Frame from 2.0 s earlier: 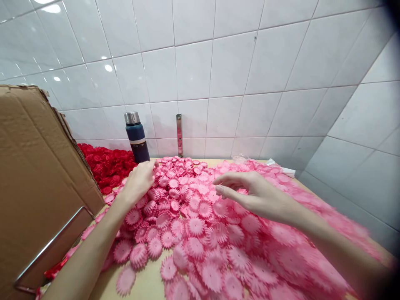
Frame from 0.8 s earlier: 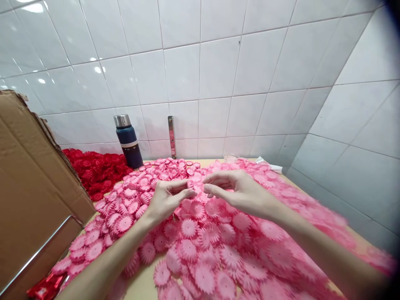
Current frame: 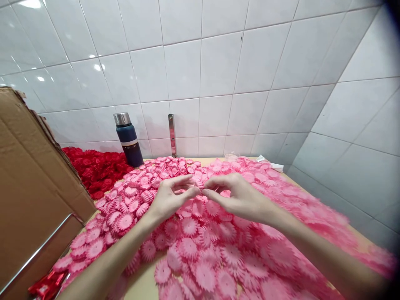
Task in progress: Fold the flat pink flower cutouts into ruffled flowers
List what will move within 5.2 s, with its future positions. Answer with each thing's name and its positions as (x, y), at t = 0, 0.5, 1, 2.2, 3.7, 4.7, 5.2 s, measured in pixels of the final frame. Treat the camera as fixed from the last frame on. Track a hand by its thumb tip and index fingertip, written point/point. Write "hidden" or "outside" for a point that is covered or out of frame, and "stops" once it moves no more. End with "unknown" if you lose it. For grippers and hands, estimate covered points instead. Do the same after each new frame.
pink flower cutout stack: (199, 188) (199, 189) (199, 187) (200, 192) (211, 192) (208, 188) (204, 182)
left hand: (202, 192)/(200, 179) (201, 196)/(198, 181) (200, 195)/(198, 180) (205, 202)/(204, 181) (208, 207)/(211, 193) (201, 196)/(212, 182) (197, 190)/(206, 182)
right hand: (203, 192)/(202, 201) (204, 187)/(204, 200) (205, 188)/(202, 198) (205, 194)/(204, 203) (217, 186)/(217, 193) (215, 185)/(223, 191) (214, 180)/(217, 189)

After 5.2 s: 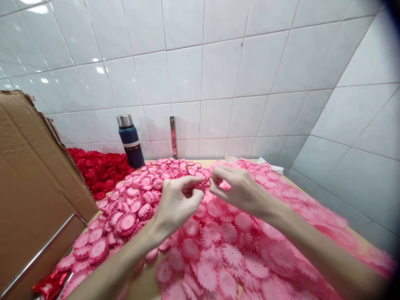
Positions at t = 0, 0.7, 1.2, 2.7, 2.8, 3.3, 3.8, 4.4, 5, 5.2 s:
pink flower cutout stack: (206, 183) (209, 187) (261, 139) hidden hidden hidden hidden hidden hidden hidden
left hand: (198, 191)/(208, 183) (217, 192)/(207, 192) (188, 189)/(183, 184) (207, 179)/(201, 189) (205, 179)/(200, 188) (211, 191)/(209, 188) (213, 197)/(211, 192) (209, 193)/(205, 199) (209, 194)/(211, 185) (209, 188)/(210, 184)
right hand: (215, 181)/(219, 190) (210, 185)/(216, 190) (256, 144)/(259, 145) (216, 178)/(217, 179) (217, 175)/(220, 181) (216, 198)/(213, 189) (220, 201)/(217, 199) (232, 215)/(228, 217) (214, 185)/(215, 186) (214, 189)/(216, 178)

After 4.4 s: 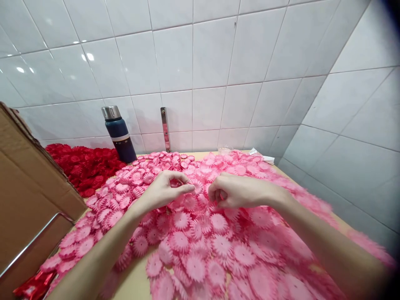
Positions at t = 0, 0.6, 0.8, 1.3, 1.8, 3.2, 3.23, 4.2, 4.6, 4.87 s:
pink flower cutout: hidden (199, 181) (202, 175) (197, 178) hidden (197, 181) (196, 180) (211, 159) hidden hidden
left hand: (197, 187)/(194, 192) (197, 188)/(200, 178) (197, 182)/(199, 177) (199, 184)/(195, 179) (196, 202)/(193, 189) (201, 185)/(192, 187) (201, 184)/(190, 187) (199, 194)/(200, 192) (204, 190)/(199, 184) (205, 193)/(201, 195)
right hand: (222, 207)/(218, 209) (201, 179)/(203, 179) (202, 182)/(205, 170) (198, 183)/(196, 179) (203, 181)/(199, 175) (200, 189)/(205, 181) (201, 187)/(204, 179) (211, 162)/(213, 153) (195, 179)/(206, 174) (193, 189)/(202, 184)

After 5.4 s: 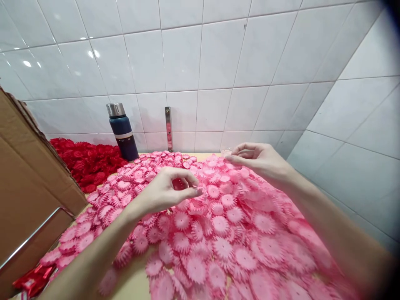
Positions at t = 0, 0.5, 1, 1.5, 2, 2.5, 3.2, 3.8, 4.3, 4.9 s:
pink flower cutout stack: hidden hidden hidden hidden (206, 194) (197, 184) (204, 178) (204, 178) (200, 174) (203, 178)
left hand: (202, 191)/(199, 194) (214, 202)/(206, 195) (207, 201)/(200, 204) (201, 196)/(199, 193) (209, 196)/(203, 206) (204, 188)/(202, 168) (204, 186)/(200, 170) (207, 186)/(209, 171) (201, 178)/(197, 168) (203, 177)/(204, 170)
right hand: (225, 160)/(230, 159) (205, 192)/(214, 185) (213, 170)/(224, 168) (205, 217)/(215, 219) (210, 192)/(229, 200) (205, 191)/(204, 194) (207, 180)/(203, 185) (204, 177)/(202, 179) (206, 182)/(204, 179) (208, 182)/(210, 179)

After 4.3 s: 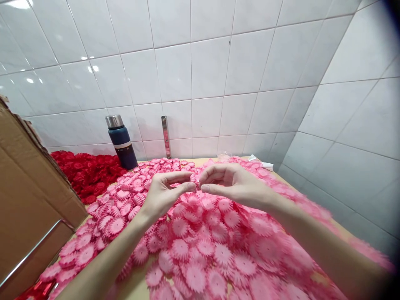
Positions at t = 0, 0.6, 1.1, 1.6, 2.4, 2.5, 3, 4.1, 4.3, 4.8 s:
pink flower cutout stack: (196, 181) (200, 185) (202, 181) (200, 186) (202, 188) (202, 188) (233, 162) hidden hidden hidden
left hand: (198, 185)/(194, 175) (199, 184)/(200, 177) (199, 186)/(200, 177) (205, 193)/(209, 185) (195, 201)/(202, 212) (192, 202)/(201, 211) (162, 172)/(169, 172) (242, 232)/(240, 230) (245, 241)/(240, 229) (218, 207)/(216, 214)
right hand: (202, 189)/(200, 186) (204, 188)/(205, 185) (211, 184)/(213, 181) (200, 193)/(203, 195) (206, 188)/(200, 194) (213, 181)/(208, 189) (236, 168)/(235, 167) (234, 226)/(234, 216) (236, 227)/(234, 212) (243, 252)/(241, 223)

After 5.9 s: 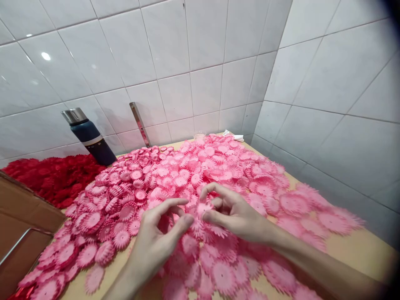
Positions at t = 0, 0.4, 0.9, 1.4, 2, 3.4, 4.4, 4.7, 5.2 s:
pink flower cutout stack: hidden hidden (194, 215) (196, 225) (193, 218) (205, 235) (194, 221) (199, 223) (197, 229)
left hand: (193, 218)/(192, 204) (184, 216)/(186, 213) (191, 226)/(189, 214) (198, 231)/(193, 210) (188, 223)/(182, 205) (204, 248)/(199, 219) (189, 224)/(188, 214) (193, 234)/(195, 217) (202, 241)/(198, 225)
right hand: (201, 214)/(201, 203) (206, 205)/(206, 191) (196, 224)/(193, 208) (196, 222)/(188, 213) (200, 216)/(195, 202) (200, 217)/(194, 213) (200, 215)/(198, 201) (197, 224)/(193, 218) (200, 219)/(195, 221)

